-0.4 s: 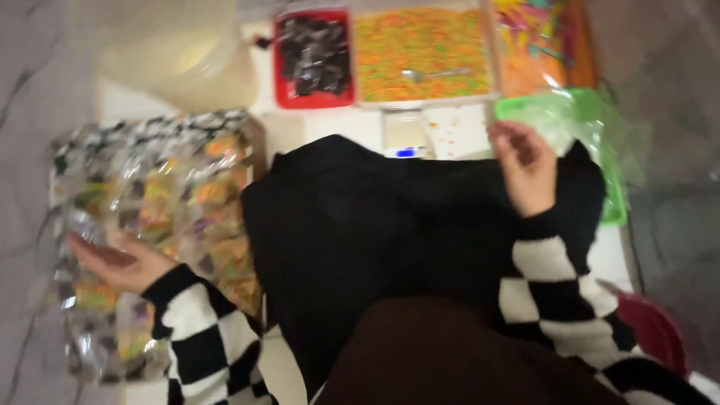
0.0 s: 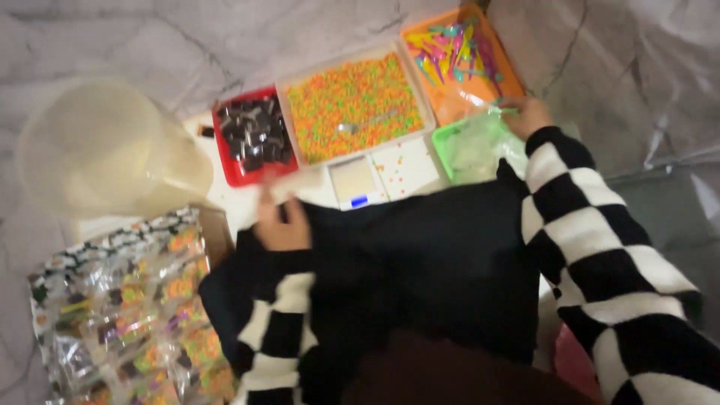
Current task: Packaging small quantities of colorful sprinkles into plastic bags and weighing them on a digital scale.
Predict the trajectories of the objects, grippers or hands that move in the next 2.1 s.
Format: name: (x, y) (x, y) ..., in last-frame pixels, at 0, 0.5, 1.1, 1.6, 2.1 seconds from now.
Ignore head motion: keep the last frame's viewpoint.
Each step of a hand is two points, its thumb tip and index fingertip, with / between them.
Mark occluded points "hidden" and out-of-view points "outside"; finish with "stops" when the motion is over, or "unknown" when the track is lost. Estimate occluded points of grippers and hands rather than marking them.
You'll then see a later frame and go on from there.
small empty clear plastic bag: (477, 110) (472, 103) (461, 115) (442, 158) (441, 169)
left hand: (292, 193)/(272, 177) (396, 177)/(388, 154) (442, 151)/(442, 151) (443, 161)/(433, 171) (446, 171)/(436, 178)
right hand: (506, 116)/(502, 107) (483, 95)/(484, 88) (480, 112)/(516, 89) (445, 174)/(445, 159) (446, 171)/(442, 158)

